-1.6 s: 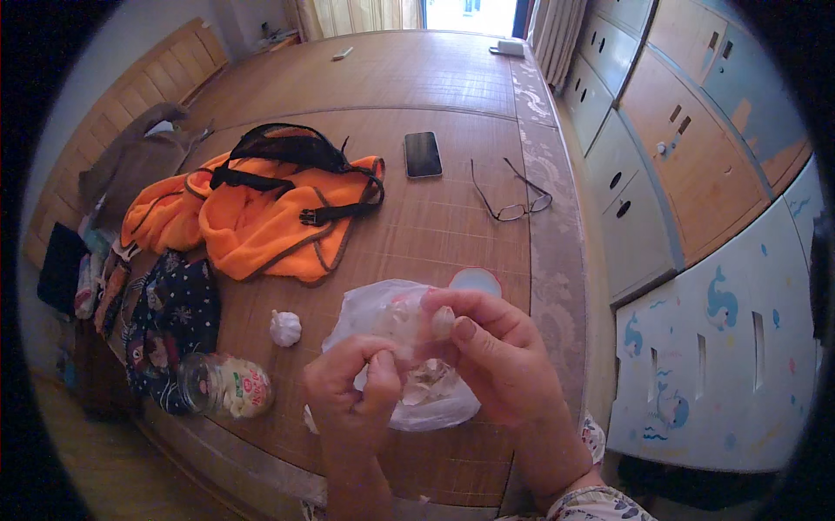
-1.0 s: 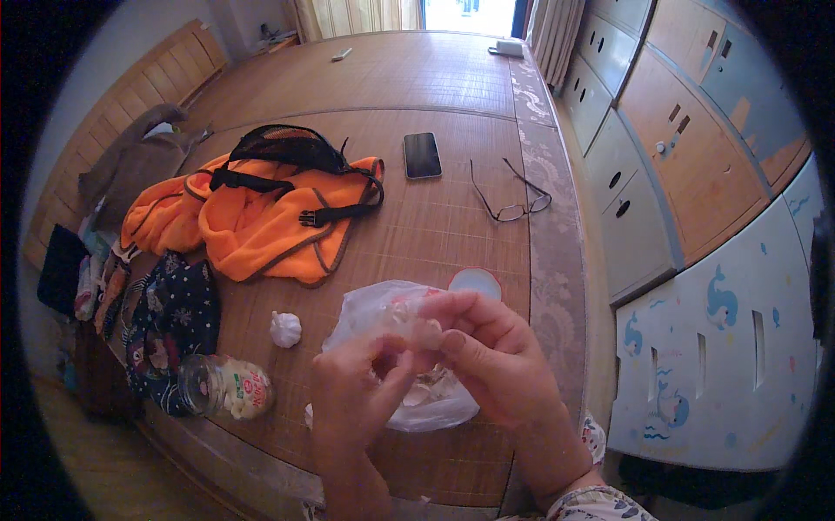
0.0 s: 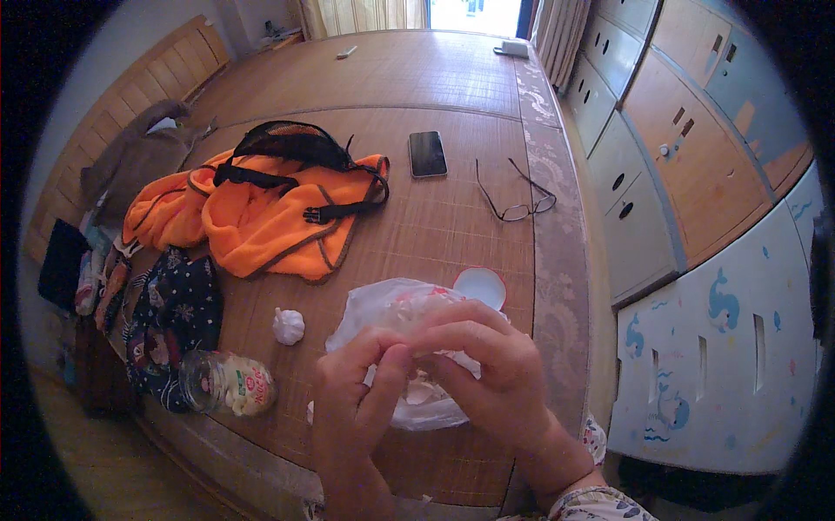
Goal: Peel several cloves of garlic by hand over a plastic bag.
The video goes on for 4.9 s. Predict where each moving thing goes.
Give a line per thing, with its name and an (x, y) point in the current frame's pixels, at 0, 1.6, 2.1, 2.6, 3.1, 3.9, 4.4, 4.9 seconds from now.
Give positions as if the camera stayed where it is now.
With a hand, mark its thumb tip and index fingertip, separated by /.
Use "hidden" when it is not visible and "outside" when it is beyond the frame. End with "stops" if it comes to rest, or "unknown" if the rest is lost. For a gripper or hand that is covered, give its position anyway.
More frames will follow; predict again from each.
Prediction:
garlic clove: (415, 349) (425, 365) (434, 352) (434, 348) (434, 351) (428, 349) stops
left hand: (400, 348)/(411, 352) (407, 360)/(407, 352) (421, 345)/(416, 342) (419, 340)/(415, 337) (417, 339)/(413, 338) (413, 345)/(411, 334) (413, 351)/(409, 341) (405, 345)/(402, 341)
right hand: (428, 362)/(425, 344) (437, 375)/(434, 356) (448, 356)/(450, 340) (444, 354)/(449, 336) (443, 358)/(447, 336) (440, 357)/(439, 333) stops

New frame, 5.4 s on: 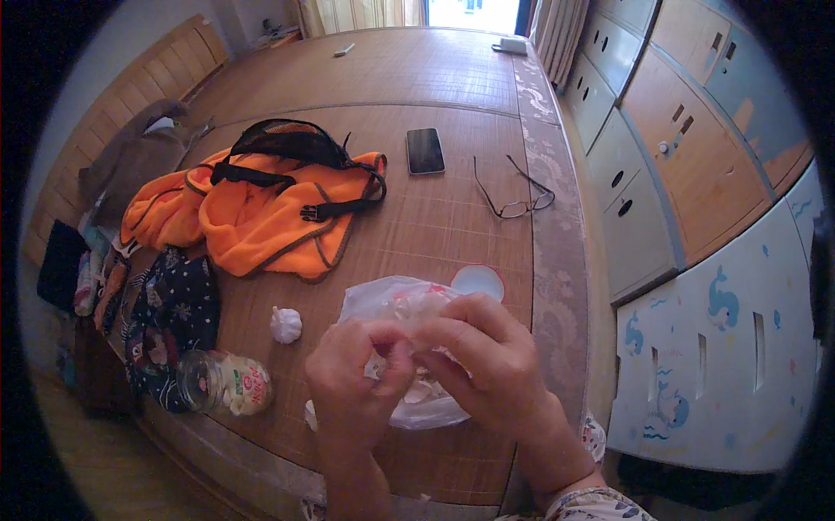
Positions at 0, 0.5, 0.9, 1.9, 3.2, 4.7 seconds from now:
garlic clove: (417, 345) (424, 348) (447, 332) (428, 329) hidden (450, 325)
left hand: (398, 344)/(394, 340) (387, 350)/(395, 346) (381, 350)/(391, 350) (398, 338)/(396, 331) (400, 342)/(401, 330) (400, 356)/(411, 352)
right hand: (428, 355)/(427, 330) (434, 358)/(432, 331) (449, 343)/(450, 312) (441, 345)/(443, 319) (430, 348)/(423, 327) (473, 323)/(444, 306)

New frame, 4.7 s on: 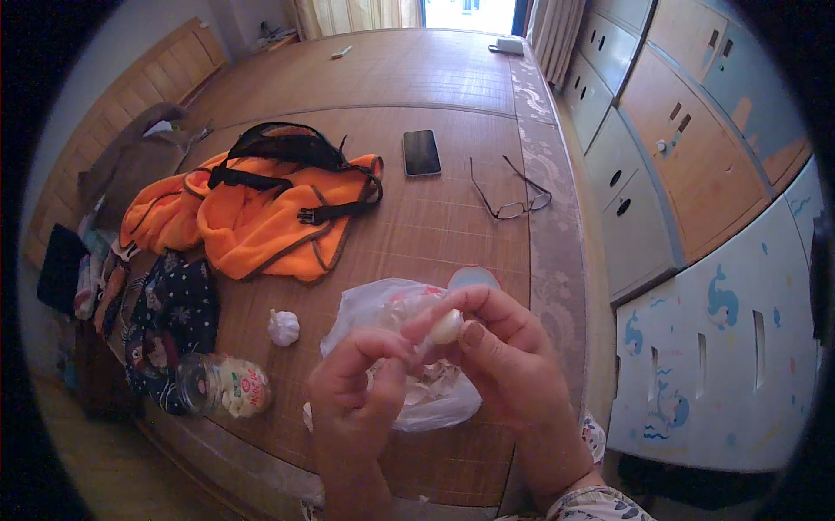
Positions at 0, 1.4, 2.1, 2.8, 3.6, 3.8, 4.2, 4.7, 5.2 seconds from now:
garlic clove: (445, 327) (424, 340) (412, 345) (410, 350) (450, 328) (471, 309) (481, 297) (463, 314) (427, 342)
left hand: (396, 358)/(407, 354) (402, 349)/(400, 344) (395, 352)/(398, 344) (388, 354)/(395, 347) (382, 364)/(395, 363) (383, 365)/(394, 362) (380, 362)/(392, 361) (395, 344)/(403, 333) (413, 351)/(413, 346)
right hand: (468, 324)/(439, 308) (424, 354)/(432, 329) (430, 359)/(424, 338) (419, 363)/(419, 343) (461, 335)/(442, 309) (483, 312)/(461, 293) (485, 300)/(479, 283) (460, 330)/(463, 299) (426, 356)/(429, 328)

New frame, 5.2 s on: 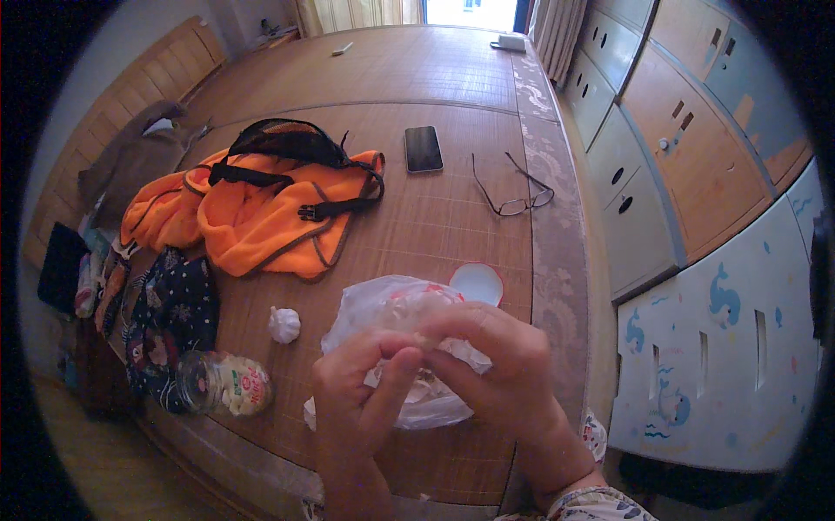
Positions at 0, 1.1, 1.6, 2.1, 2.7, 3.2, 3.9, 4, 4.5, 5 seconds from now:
garlic clove: (425, 341) (415, 333) (408, 341) (418, 347) (445, 326) (454, 311) (464, 305) (465, 305) (457, 311) (433, 342)
left hand: (412, 350)/(411, 345) (402, 341)/(412, 341) (397, 348)/(404, 344) (390, 357)/(402, 350) (396, 372)/(409, 365) (385, 367)/(401, 365) (389, 348)/(395, 336) (387, 347)/(396, 335) (401, 346)/(400, 329) (426, 358)/(421, 344)
right hand: (424, 355)/(428, 327) (429, 343)/(428, 330) (427, 359)/(424, 341) (422, 351)/(424, 337) (460, 317)/(437, 301) (478, 302)/(452, 293) (481, 296)/(471, 286) (480, 298)/(472, 288) (465, 308)/(462, 288) (431, 349)/(442, 328)

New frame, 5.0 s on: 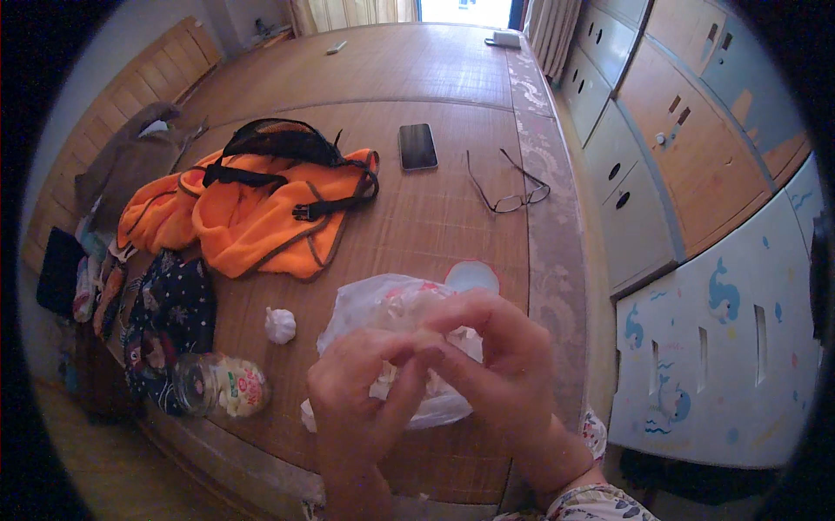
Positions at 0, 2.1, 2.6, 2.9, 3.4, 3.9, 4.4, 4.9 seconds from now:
garlic clove: (428, 341) (423, 341) (419, 335) (414, 339) (409, 345) (402, 342) (394, 339) (387, 341)
left hand: (421, 357)/(416, 343) (366, 356)/(374, 368) (379, 345)/(383, 333) (411, 360)/(404, 342) (414, 364)/(408, 331) (411, 353)/(401, 325) (403, 356)/(395, 323) (391, 353)/(380, 315)
right hand: (425, 348)/(436, 327) (437, 329)/(419, 321) (427, 341)/(422, 311) (421, 346)/(417, 323) (428, 344)/(424, 329) (442, 326)/(436, 314) (421, 344)/(419, 330) (411, 356)/(416, 339)

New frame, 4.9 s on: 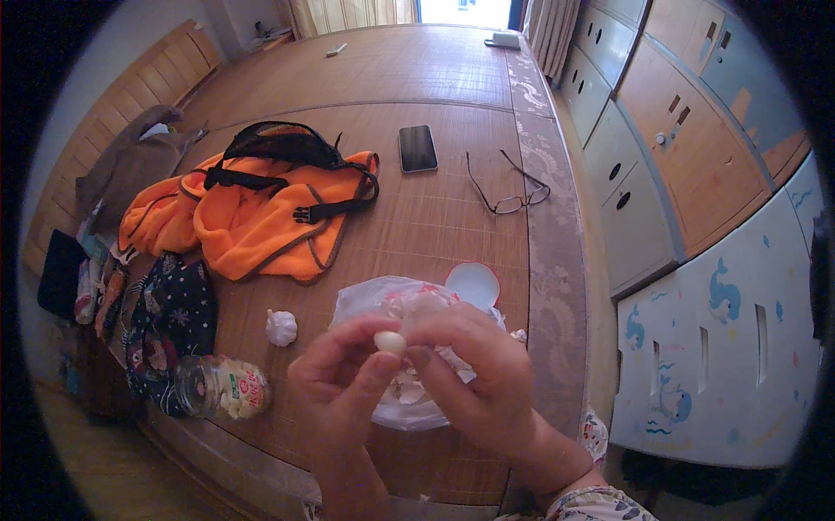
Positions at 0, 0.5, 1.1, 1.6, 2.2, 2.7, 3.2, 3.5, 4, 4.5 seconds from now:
garlic clove: (389, 343) (392, 346) (387, 347) (389, 351) (387, 353) (407, 345) (406, 343) (406, 344) (399, 343) (398, 342)
left hand: (392, 354)/(381, 317) (386, 346)/(391, 330) (364, 329)/(373, 326) (368, 333)/(378, 333) (366, 330)/(380, 336) (402, 350)/(400, 319) (396, 344)/(401, 321) (392, 342)/(400, 322) (375, 325)/(402, 322) (372, 320)/(402, 325)
right hand: (413, 357)/(417, 340) (421, 350)/(417, 341) (413, 357)/(403, 340) (409, 360)/(417, 343) (412, 356)/(419, 337) (431, 344)/(435, 332) (426, 347)/(432, 340) (425, 349)/(426, 341) (421, 348)/(424, 346) (416, 350)/(417, 339)

